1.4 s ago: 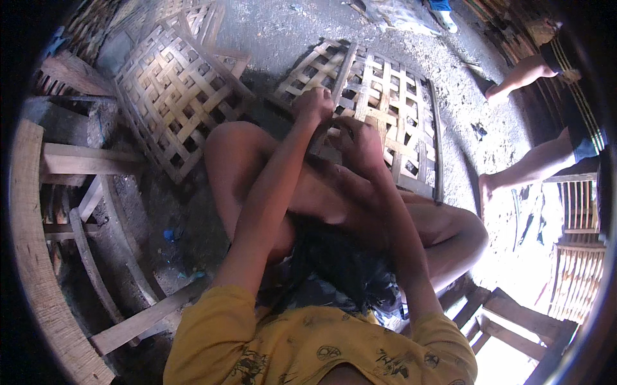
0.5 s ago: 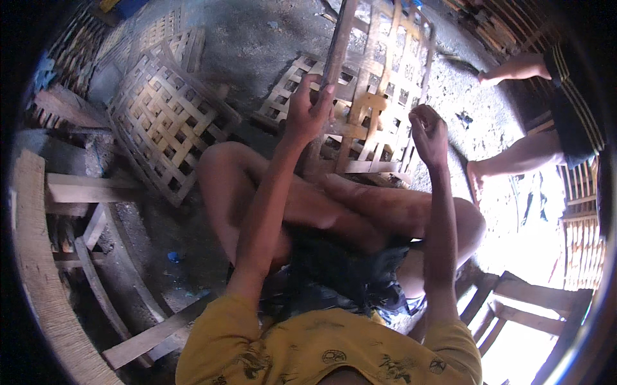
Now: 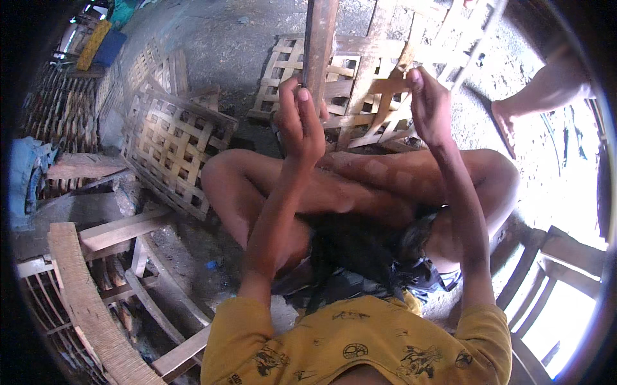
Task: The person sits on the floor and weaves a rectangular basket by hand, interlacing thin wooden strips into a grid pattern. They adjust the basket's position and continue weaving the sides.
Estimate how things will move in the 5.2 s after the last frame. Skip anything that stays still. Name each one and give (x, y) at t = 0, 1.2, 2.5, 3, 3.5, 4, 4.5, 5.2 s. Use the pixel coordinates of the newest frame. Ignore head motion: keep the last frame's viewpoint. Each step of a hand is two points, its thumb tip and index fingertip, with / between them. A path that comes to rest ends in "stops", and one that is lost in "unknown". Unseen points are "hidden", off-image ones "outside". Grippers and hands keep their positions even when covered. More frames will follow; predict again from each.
wood-framed woven lattice panel: (400, 56) (410, 88) (422, 73) (422, 73) (424, 76) (432, 78) (428, 78) (434, 78)
small thin scraping piece: (409, 75) hidden (365, 91) (351, 98) (362, 95) (360, 122) (388, 130) (401, 95)
left hand: (304, 89)/(308, 81) (309, 96)/(319, 100) (348, 112)/(334, 98) (355, 117)/(334, 99) (340, 117)/(338, 95) (340, 122)/(341, 101) (345, 117)/(335, 102) (359, 117)/(336, 102)
right hand: (410, 75)/(406, 81) (335, 146)/(342, 119) (372, 106)/(368, 93) (358, 125)/(355, 102) (370, 106)/(363, 91) (367, 118)/(358, 105) (378, 114)/(384, 111) (415, 101)/(408, 89)

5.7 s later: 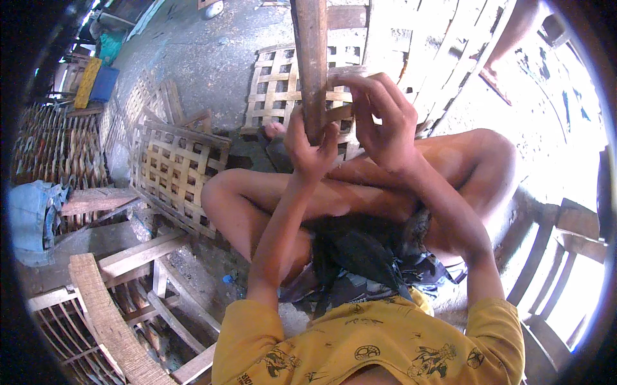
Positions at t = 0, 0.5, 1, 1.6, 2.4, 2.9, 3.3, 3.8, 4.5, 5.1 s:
wood-framed woven lattice panel: (410, 62) (411, 63) (407, 62) (408, 63) (402, 65) (399, 65) (399, 60) (406, 58) (428, 48) (419, 56)
small thin scraping piece: (333, 83) (329, 87) (324, 84) (323, 100) (321, 114) (331, 95) (335, 62) (326, 85) (340, 13) (277, 9)
left hand: (335, 120)/(313, 107) (340, 124)/(314, 106) (340, 130)/(313, 102) (338, 132)/(310, 107) (307, 132)/(305, 104) (315, 125)/(319, 110) (315, 128)/(316, 107) (320, 105)/(314, 84) (325, 112)/(319, 102) (313, 125)/(323, 118)
right hand: (360, 92)/(345, 78) (341, 117)/(337, 85) (339, 122)/(330, 83) (333, 140)/(330, 101) (339, 143)/(324, 109) (371, 121)/(353, 95) (360, 75)/(348, 53) (347, 114)/(346, 86) (395, 41)/(383, 13) (348, 39)/(302, 5)

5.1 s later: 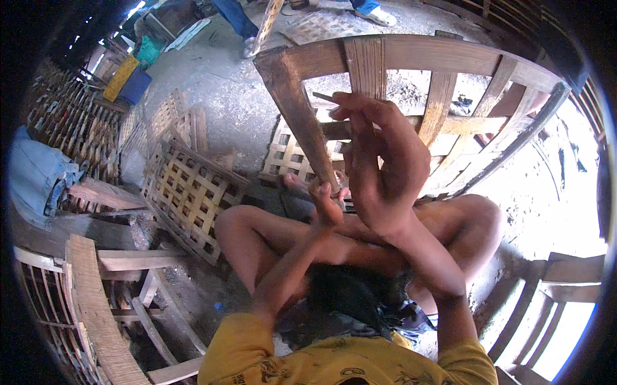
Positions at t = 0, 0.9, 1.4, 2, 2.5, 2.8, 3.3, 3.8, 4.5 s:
wood-framed woven lattice panel: (424, 130) (417, 133) (422, 126) (421, 118) (413, 118) (413, 118) (415, 114) (421, 118) (409, 120)
small thin scraping piece: (325, 97) (321, 131) (340, 144) (355, 148) (361, 138) (359, 142) (352, 139) (351, 137) (333, 163)
left hand: (326, 182)/(336, 177) (322, 177)/(333, 174) (321, 171)/(337, 159) (332, 97)/(330, 91) (330, 108)/(314, 75) (328, 116)/(312, 82) (334, 150)/(322, 122) (336, 146)/(331, 120) (301, 149)/(316, 125)
right hand: (368, 128)/(342, 100) (343, 161)/(334, 129) (365, 159)/(349, 145) (377, 164)/(362, 147) (385, 157)/(372, 138) (381, 159)/(368, 143) (369, 149)/(363, 134) (365, 152)/(360, 137) (339, 177)/(333, 154)

